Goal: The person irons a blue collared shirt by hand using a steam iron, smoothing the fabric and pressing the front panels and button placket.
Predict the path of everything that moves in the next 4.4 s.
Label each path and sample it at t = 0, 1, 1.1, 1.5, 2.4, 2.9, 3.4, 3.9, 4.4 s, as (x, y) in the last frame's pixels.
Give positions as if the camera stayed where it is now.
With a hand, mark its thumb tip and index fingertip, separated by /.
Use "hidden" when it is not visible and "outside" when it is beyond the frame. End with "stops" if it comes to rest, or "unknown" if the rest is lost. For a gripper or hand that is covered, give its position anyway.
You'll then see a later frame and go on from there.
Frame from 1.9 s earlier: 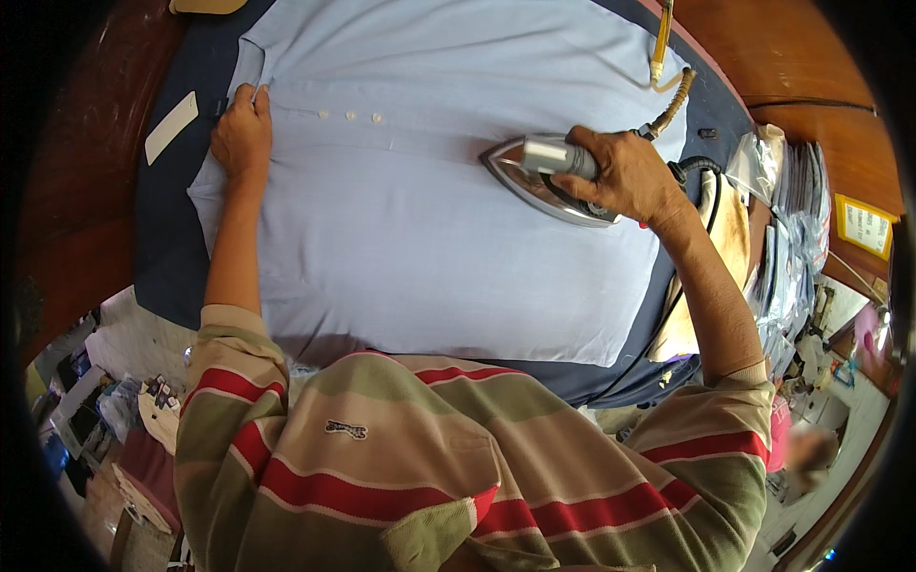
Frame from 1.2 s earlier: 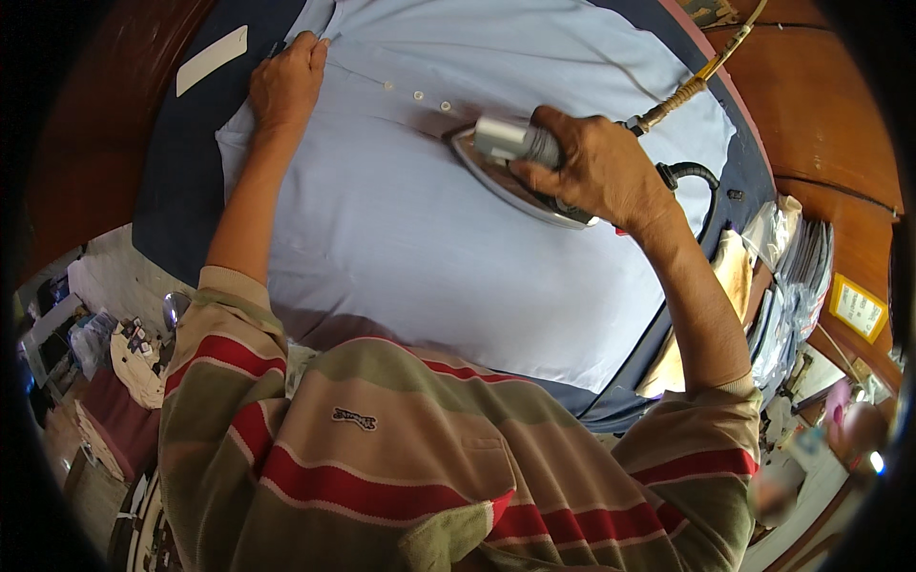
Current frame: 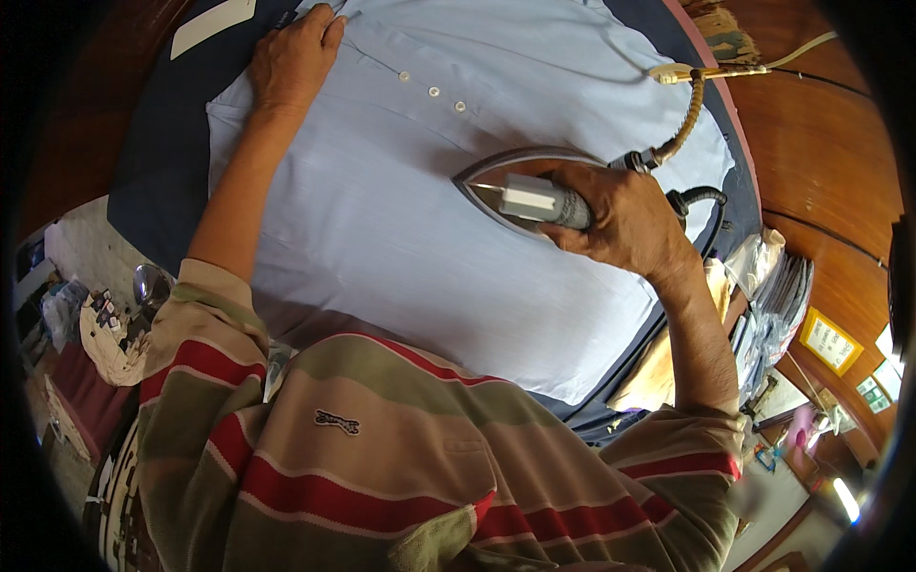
steam iron with grey handle: (541, 200) (574, 186) (574, 185) (559, 181) (650, 189) (648, 261) (620, 250) (651, 330) (668, 304)
light blue buttoned shirt: (451, 193) (473, 170) stops
left hand: (342, 20)/(321, 27) (394, 95)/(419, 48) (375, 87)/(398, 39) (369, 91)/(396, 38) (437, 135)/(473, 86) (493, 161)/(534, 128) (486, 151)/(529, 117) (366, 46)/(373, 7) (351, 43)/(361, 5)
right hand: (550, 223)/(552, 172) (583, 186)/(598, 159) (582, 184)/(598, 158) (567, 181)/(584, 157) (664, 166)/(672, 158) (657, 251)/(667, 241) (613, 251)/(633, 226) (681, 309)/(681, 308) (693, 288)/(698, 279)

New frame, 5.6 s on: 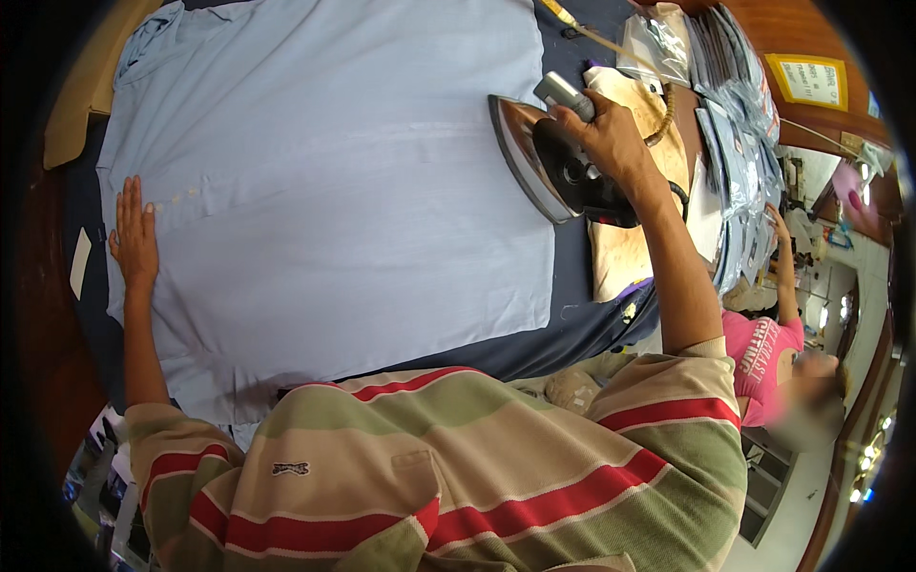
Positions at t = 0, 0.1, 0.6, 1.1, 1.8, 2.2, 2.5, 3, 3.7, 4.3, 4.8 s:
steam iron with grey handle: (561, 157) (566, 153) (548, 188) (551, 192) (498, 174) (187, 139) (260, 62) (643, 142) (657, 138) stops
light blue buttoned shirt: (336, 179) (336, 179) (336, 179) (336, 179) (336, 179) (336, 179) (336, 179) (336, 179) (324, 172) (314, 190) (339, 229)
right hand: (557, 111)/(575, 105) (565, 99)/(583, 99) (550, 164)/(566, 145) (551, 171)/(571, 150) (512, 144)/(537, 81) (188, 90)/(193, 55) (268, 20)/outside (635, 104)/(642, 87) (535, 113)/(548, 111) (552, 270)/(561, 269) (510, 221)/(537, 179)

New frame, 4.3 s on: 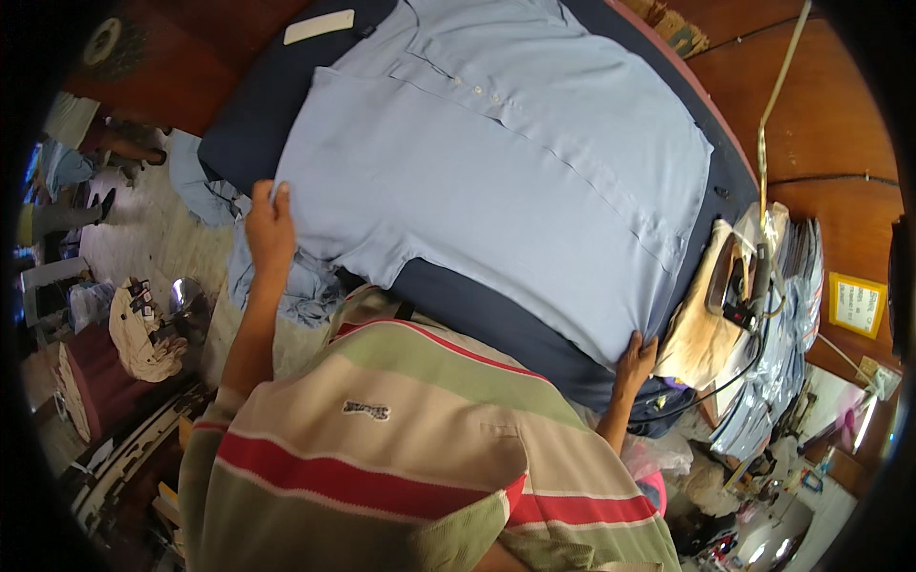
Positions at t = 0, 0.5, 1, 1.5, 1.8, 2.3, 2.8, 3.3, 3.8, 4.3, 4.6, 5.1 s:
steam iron with grey handle: (739, 282) (739, 282) (739, 282) (739, 282) (739, 282) (739, 282) (739, 282) (744, 290) (730, 263) (552, 137) (527, 138) (486, 113)
light blue buttoned shirt: (501, 172) (496, 212) (504, 192) (491, 200) (514, 212) (499, 202) (509, 190) (508, 182) (502, 178) (502, 195) stops
left hand: (287, 188)/(279, 190) (320, 153)/(311, 125) (369, 85)/(362, 56) (379, 25)/(377, 19) (537, 46)/(552, 38) (424, 91)/(440, 66) (405, 102)/(414, 71) (355, 120)/(349, 103) (361, 108)/(361, 97) (418, 90)/(424, 82) (428, 91)/(425, 86) (418, 94)/(411, 86)
right hand: (638, 333)/(639, 339) (637, 279)/(665, 264) (676, 230)/(686, 218) (679, 181)/(688, 167) (668, 170)/(681, 153) (641, 256)/(661, 232) (639, 269)/(659, 246) (753, 283)/(763, 286) (743, 261)/(753, 252) (577, 127)/(577, 93) (548, 122)/(543, 93) (509, 100)/(492, 71)

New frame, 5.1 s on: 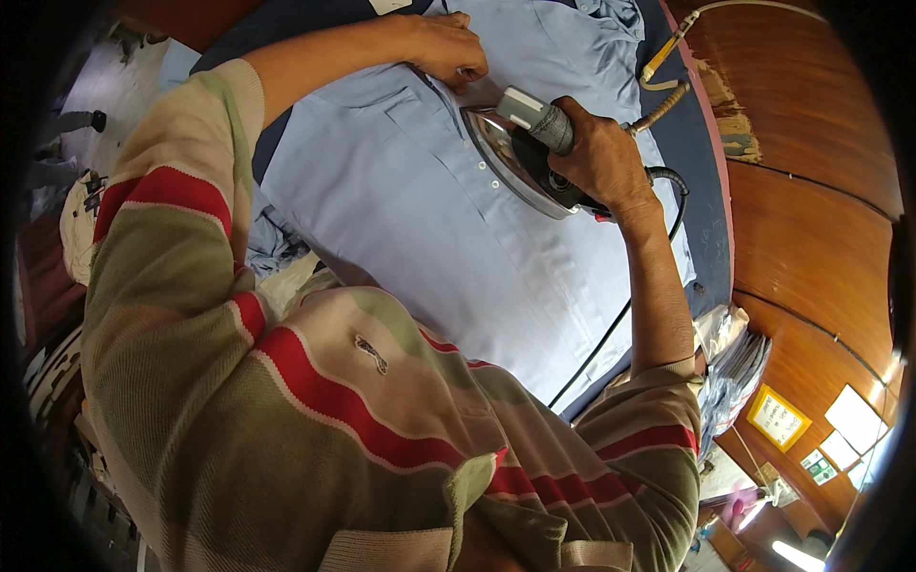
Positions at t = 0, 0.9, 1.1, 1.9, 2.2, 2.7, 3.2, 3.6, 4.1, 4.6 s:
steam iron with grey handle: (530, 154) (516, 141) (517, 138) (502, 123) (506, 135) (499, 126) (508, 124) (535, 170) (460, 191) (466, 191)
light blue buttoned shirt: (487, 207) (494, 208) (493, 210) (491, 209) (486, 210) (488, 210) (492, 206) (474, 208) (473, 213) (469, 200)
left hand: (460, 89)/(456, 77) (431, 76)/(419, 73) (424, 78)/(431, 72) (420, 70)/(441, 72) (415, 74)/(438, 69) (412, 76)/(436, 68) (413, 72)/(432, 68) (417, 80)/(441, 86) (425, 87)/(454, 90) (420, 85)/(455, 65)
right hand: (560, 152)/(557, 110) (551, 132)/(542, 95) (548, 129)/(540, 88) (489, 98)/(516, 73) (500, 120)/(518, 90) (488, 100)/(517, 79) (503, 97)/(523, 79) (539, 147)/(565, 120) (472, 146)/(507, 144) (471, 153)/(504, 142)

